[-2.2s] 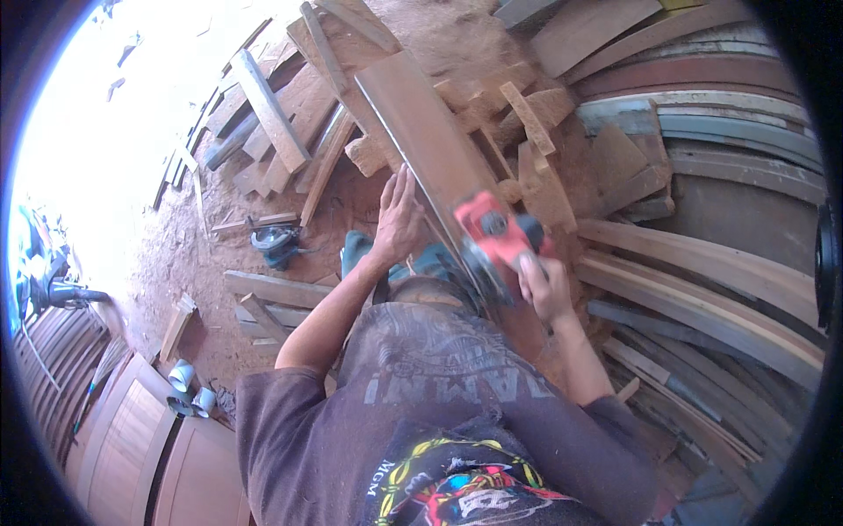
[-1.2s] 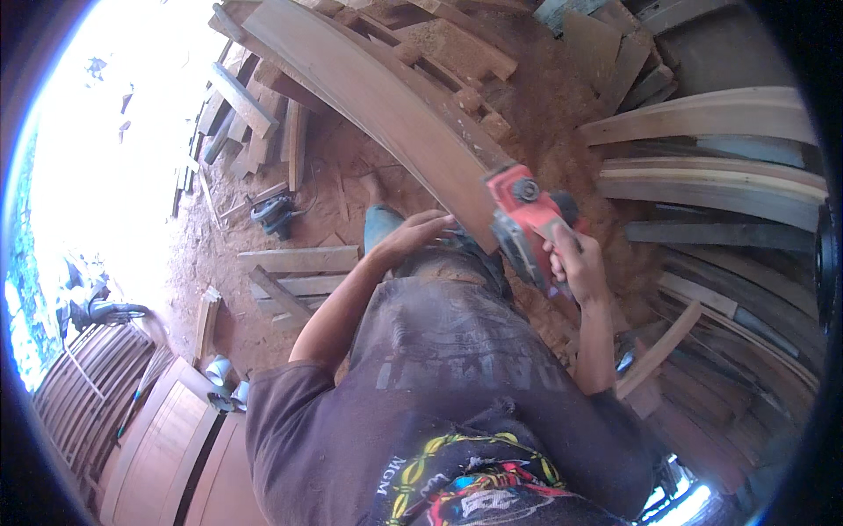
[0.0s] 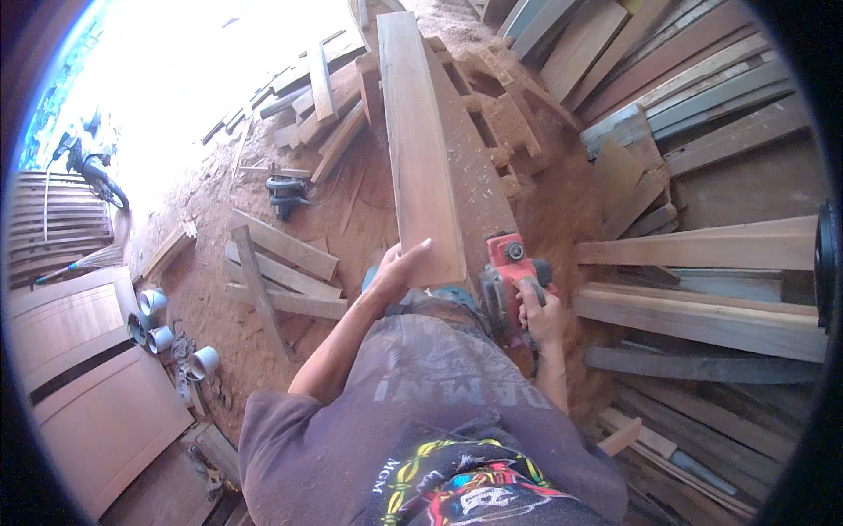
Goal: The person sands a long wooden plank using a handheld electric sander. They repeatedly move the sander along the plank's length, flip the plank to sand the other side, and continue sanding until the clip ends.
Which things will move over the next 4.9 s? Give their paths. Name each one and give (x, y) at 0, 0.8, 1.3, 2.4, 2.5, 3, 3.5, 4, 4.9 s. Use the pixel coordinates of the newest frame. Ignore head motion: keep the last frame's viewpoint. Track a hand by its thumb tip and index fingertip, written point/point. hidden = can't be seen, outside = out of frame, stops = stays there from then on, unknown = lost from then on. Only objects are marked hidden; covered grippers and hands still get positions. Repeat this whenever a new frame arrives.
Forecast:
red electric hand planer (sander): (516, 287) (514, 281) (517, 278) (515, 284) (515, 284) (517, 281) (529, 319) stops
long wooden plank: (419, 151) (409, 56) (441, 51) (437, 59) (433, 59) (412, 71) (432, 152) (449, 161) (431, 135)
metal try square with black handle: hidden hidden hidden hidden hidden hidden hidden (539, 438) (568, 415)
left hand: (424, 243)/(431, 247) (413, 116)/(428, 95) (445, 101)/(461, 80) (448, 117)/(460, 87) (428, 122)/(446, 91) (371, 116)/(418, 106) (442, 233)/(443, 252) (467, 273)/(486, 236) (465, 243)/(482, 209)
right hand: (525, 282)/(519, 299) (516, 279)/(514, 295) (521, 277)/(516, 293) (521, 282)/(516, 295) (520, 281)/(515, 295) (521, 280)/(517, 290) (536, 318)/(526, 329) (541, 388)/(541, 397) (552, 414)/(551, 420)

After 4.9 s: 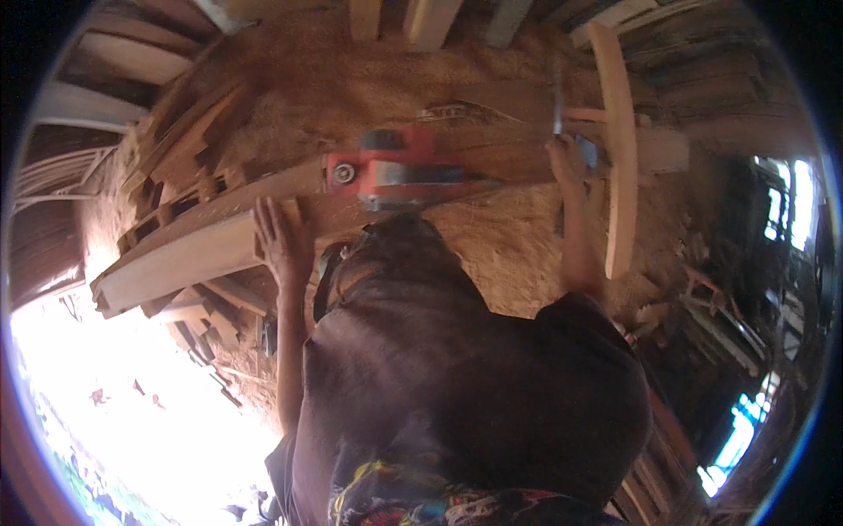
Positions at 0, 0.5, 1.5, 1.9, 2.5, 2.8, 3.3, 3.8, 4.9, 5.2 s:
red electric hand planer (sander): (395, 171) (395, 171) (399, 173) (354, 215) (297, 232) (267, 237) (332, 207) (228, 237) (289, 227) (209, 246)
metal try square with black handle: (558, 121) (469, 109) (284, 240) (267, 350) (329, 344) (333, 335) (329, 310) (306, 287) (348, 340) (311, 328)
left hand: (307, 217)/(271, 197) (343, 257)/(305, 211) (298, 261)/(294, 249) (294, 370)/(286, 360) (344, 361)/(341, 355) (326, 328)/(334, 322) (327, 292)/(334, 290) (311, 267)/(313, 266) (328, 343)/(337, 337) (297, 333)/(302, 323)
right hand: (550, 139)/(558, 138) (460, 153)/(448, 133) (408, 165)/(424, 174) (361, 205)/(392, 206) (292, 221)/(328, 209) (244, 229)/(279, 225) (331, 186)/(367, 189) (194, 234)/(228, 234) (285, 216)/(306, 214) (168, 250)/(201, 247)

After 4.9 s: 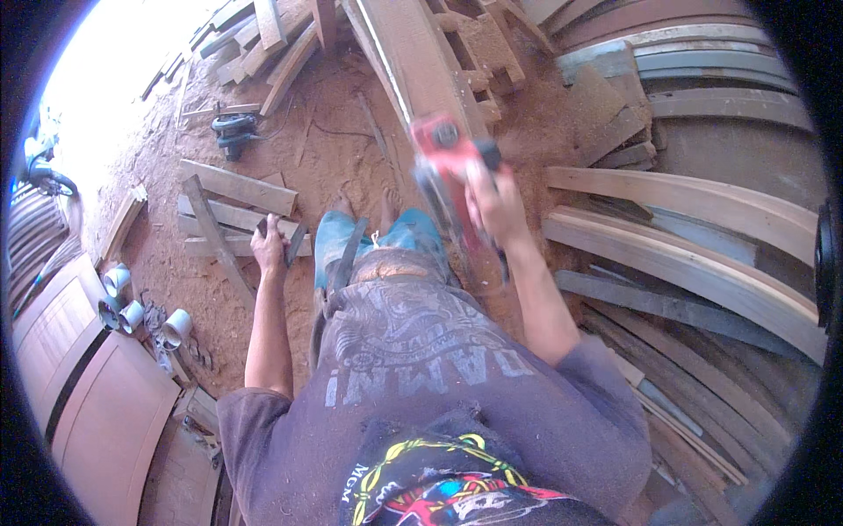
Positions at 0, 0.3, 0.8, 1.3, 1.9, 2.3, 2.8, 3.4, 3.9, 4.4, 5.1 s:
red electric hand planer (sander): (456, 178) (426, 81) (446, 125) (495, 221) (429, 93) (497, 257) (499, 260) (448, 134) (478, 219) (441, 111) (470, 198)
metal try square with black handle: (290, 239) (309, 200) (302, 222) (299, 230) (287, 170) (439, 156) (452, 164) (329, 147) (407, 45) (325, 66) (277, 123)
left hand: (271, 213)/(278, 221) (286, 179)/(295, 180) (277, 194)/(287, 198) (259, 221)/(268, 214) (246, 198)/(250, 179) (400, 166)/(404, 143) (413, 179)/(417, 164) (285, 198)/(282, 178) (362, 51)/(366, 42) (276, 97)/(280, 88) (244, 144)/(246, 137)
right hand: (471, 175)/(461, 188) (433, 30)/(422, 70) (455, 82)/(445, 114) (516, 218)/(512, 248) (440, 50)/(421, 78) (514, 264)/(496, 279) (502, 275)/(489, 275) (454, 107)/(449, 117) (490, 223)/(482, 246) (450, 117)/(450, 121) (487, 207)/(487, 235)

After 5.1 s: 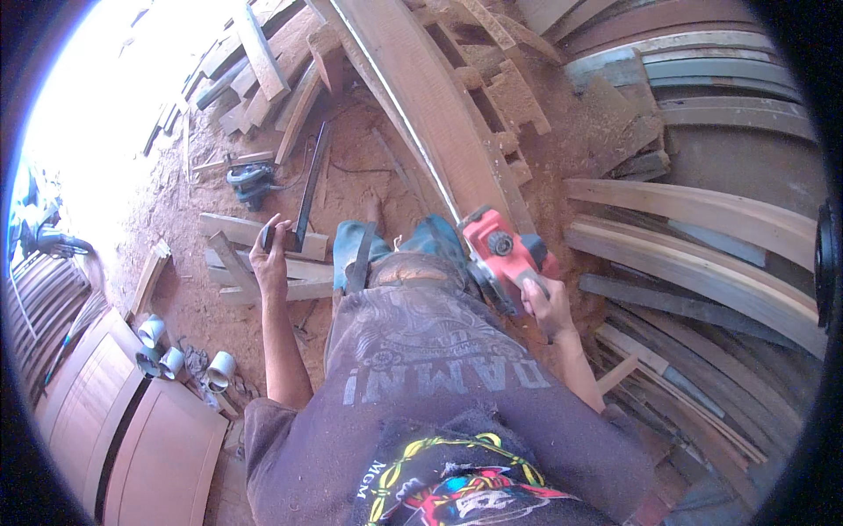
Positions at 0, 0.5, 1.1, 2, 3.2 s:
red electric hand planer (sander): (508, 263) (431, 80) (528, 307) (530, 305) (494, 221)
metal try square with black handle: (308, 197) (328, 169) (471, 232) (460, 145) (301, 176)
left hand: (280, 225)/(279, 214) (290, 212)/(288, 197) (425, 255)/(428, 237) (411, 160)/(413, 144) (275, 210)/(273, 201)
right hand: (525, 272)/(525, 294) (427, 44)/(435, 84) (542, 314)/(527, 324) (543, 311)/(534, 326) (518, 233)/(517, 259)

